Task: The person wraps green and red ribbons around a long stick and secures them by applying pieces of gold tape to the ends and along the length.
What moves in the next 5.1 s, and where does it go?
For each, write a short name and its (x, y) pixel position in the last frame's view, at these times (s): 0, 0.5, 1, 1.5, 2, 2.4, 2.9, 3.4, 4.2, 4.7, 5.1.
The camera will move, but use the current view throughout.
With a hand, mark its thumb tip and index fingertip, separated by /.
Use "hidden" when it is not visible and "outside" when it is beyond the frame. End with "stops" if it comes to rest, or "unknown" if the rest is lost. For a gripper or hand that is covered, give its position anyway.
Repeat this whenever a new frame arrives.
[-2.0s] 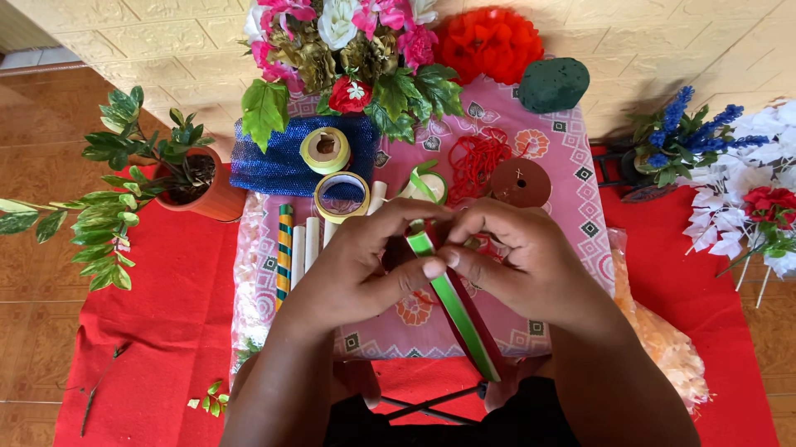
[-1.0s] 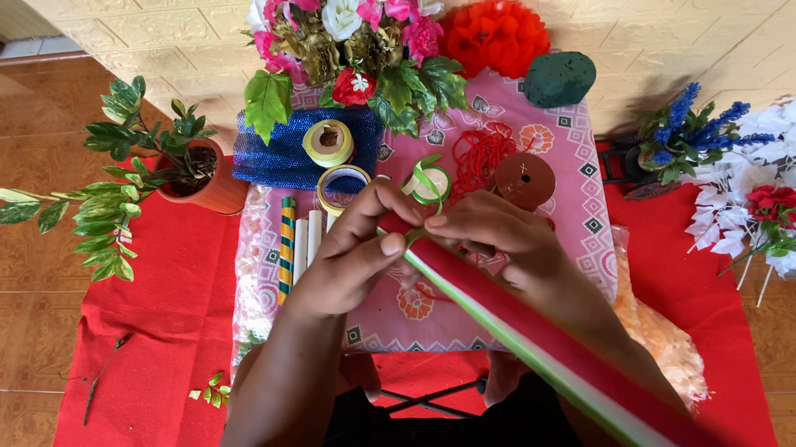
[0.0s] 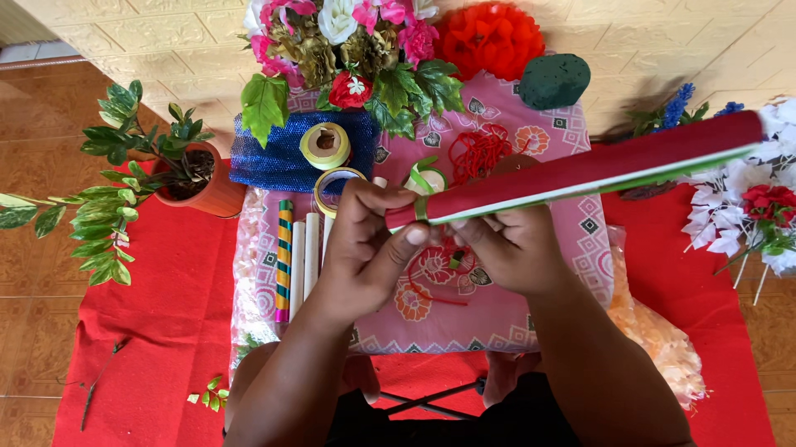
stick covered in red, green and white ribbons: (572, 174) (492, 153) (520, 140) (578, 147) (592, 148) (579, 152) (540, 147) (510, 147) (551, 160) (562, 179) (588, 190)
thin gold tape strip: (423, 211) (424, 199) (434, 198) (445, 210) (438, 205) (439, 201) (431, 195) (430, 190) (436, 202) (427, 231) (436, 235)
left hand: (421, 233)/(403, 207) (424, 216)/(415, 196) (429, 217)/(437, 220) (413, 222)/(418, 193) (418, 209)/(420, 200) (426, 212)/(419, 198) (431, 210)/(412, 193) (418, 211)/(415, 210) (430, 220)/(421, 215) (415, 209)/(434, 240) (420, 224)/(440, 243)
right hand: (455, 220)/(437, 205) (446, 217)/(434, 219) (457, 196)/(460, 227) (461, 219)/(461, 220) (450, 221)/(449, 221) (449, 212)/(448, 216) (455, 200)/(450, 203) (464, 196)/(462, 212) (472, 200)/(469, 211) (454, 235)/(432, 220) (473, 221)/(447, 211)

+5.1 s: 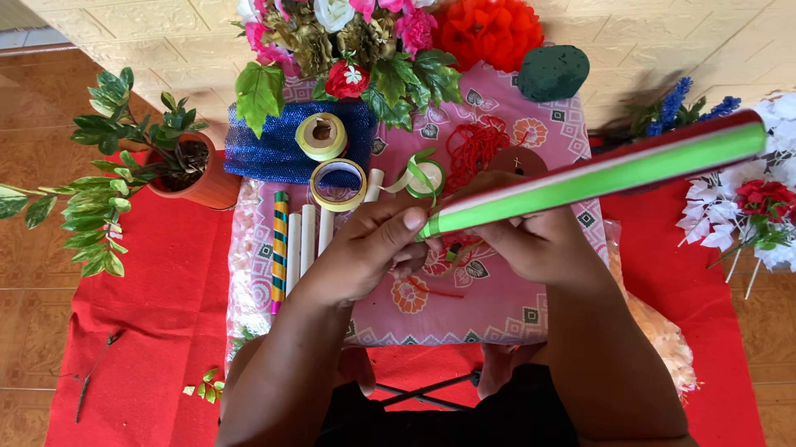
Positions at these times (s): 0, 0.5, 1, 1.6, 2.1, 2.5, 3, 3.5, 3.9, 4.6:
stick covered in red, green and white ribbons: (587, 180) (580, 155) (546, 122) (548, 156) (550, 173) (550, 165) (553, 169) (566, 155) (578, 166) (548, 150)
thin gold tape strip: (433, 225) (417, 214) (409, 190) (421, 201) (418, 203) (422, 216) (426, 226) (424, 231) (430, 233) (421, 213)
left hand: (417, 214)/(437, 234) (404, 212)/(420, 230) (410, 205)/(412, 185) (420, 218)/(414, 191) (417, 222)/(411, 195) (418, 241)/(408, 215) (411, 220)/(436, 214) (414, 227)/(449, 227) (423, 236)/(453, 230) (419, 237)/(413, 212)
right hand: (470, 211)/(444, 201) (451, 216)/(438, 197) (455, 199)/(443, 197) (462, 196)/(456, 204) (475, 207)/(469, 219) (480, 209)/(473, 213) (481, 214)/(465, 214) (471, 232)/(465, 221) (468, 215)/(462, 227) (469, 208)/(456, 197)

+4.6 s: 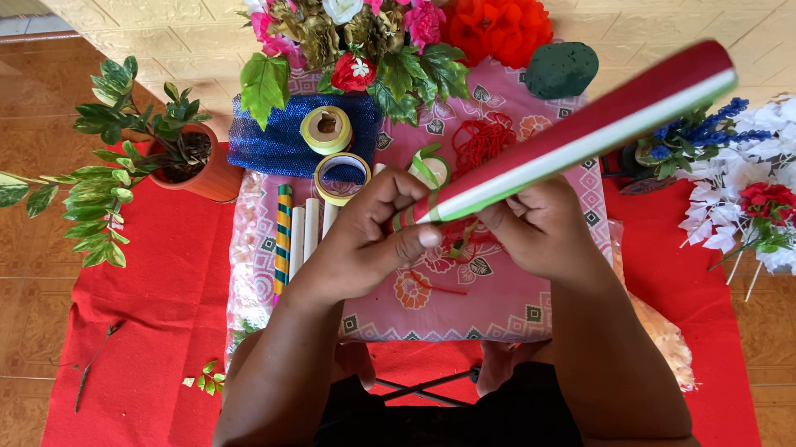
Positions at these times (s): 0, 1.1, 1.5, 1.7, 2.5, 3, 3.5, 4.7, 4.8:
stick covered in red, green and white ribbons: (562, 147) (594, 270) (582, 231) (568, 164) (514, 96) (496, 104) (501, 124) (503, 148) (497, 145)
thin gold tape strip: (430, 209) (474, 231) (457, 222) (425, 220) (446, 191) (439, 188) (448, 186) (460, 189) (459, 186)
left hand: (428, 233)/(422, 207) (477, 298)/(469, 286) (458, 276)/(457, 262) (438, 238)/(437, 220) (425, 189)/(409, 149) (413, 181)/(401, 147) (418, 185)/(413, 155) (429, 194)/(427, 166) (428, 192)/(424, 165)
right hand: (478, 204)/(466, 192) (477, 179)/(469, 176) (462, 177)/(454, 180) (449, 185)/(442, 192) (461, 209)/(459, 218) (459, 213)/(458, 224) (471, 196)/(466, 207) (497, 192)/(482, 200) (498, 188)/(484, 196)

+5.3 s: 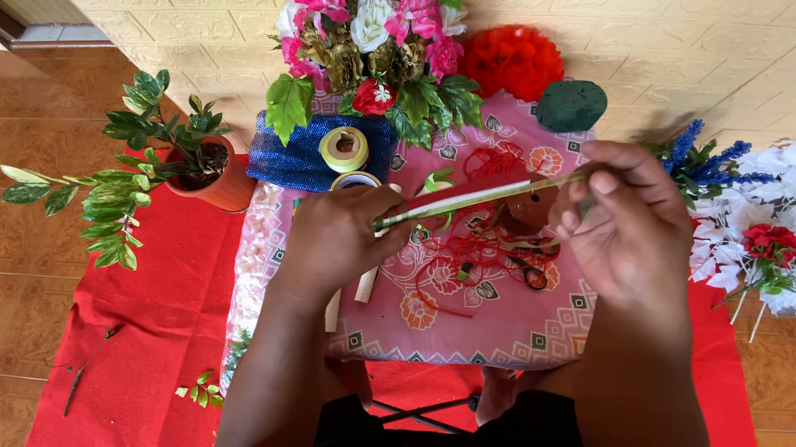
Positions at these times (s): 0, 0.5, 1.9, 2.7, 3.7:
stick covered in red, green and white ribbons: (454, 202) (494, 287) (554, 162) (452, 180) (473, 212)
thin gold tape strip: (522, 189) (486, 205) (457, 250) (514, 227) (407, 224)
left hand: (407, 223)/(397, 208) (426, 283)/(416, 277) (445, 223)/(472, 269) (387, 212)/(379, 230) (337, 211)/(392, 157)
right hand: (595, 185)/(587, 155) (550, 171)/(548, 147) (482, 209)/(472, 226) (581, 226)/(575, 207) (545, 211)/(545, 179)

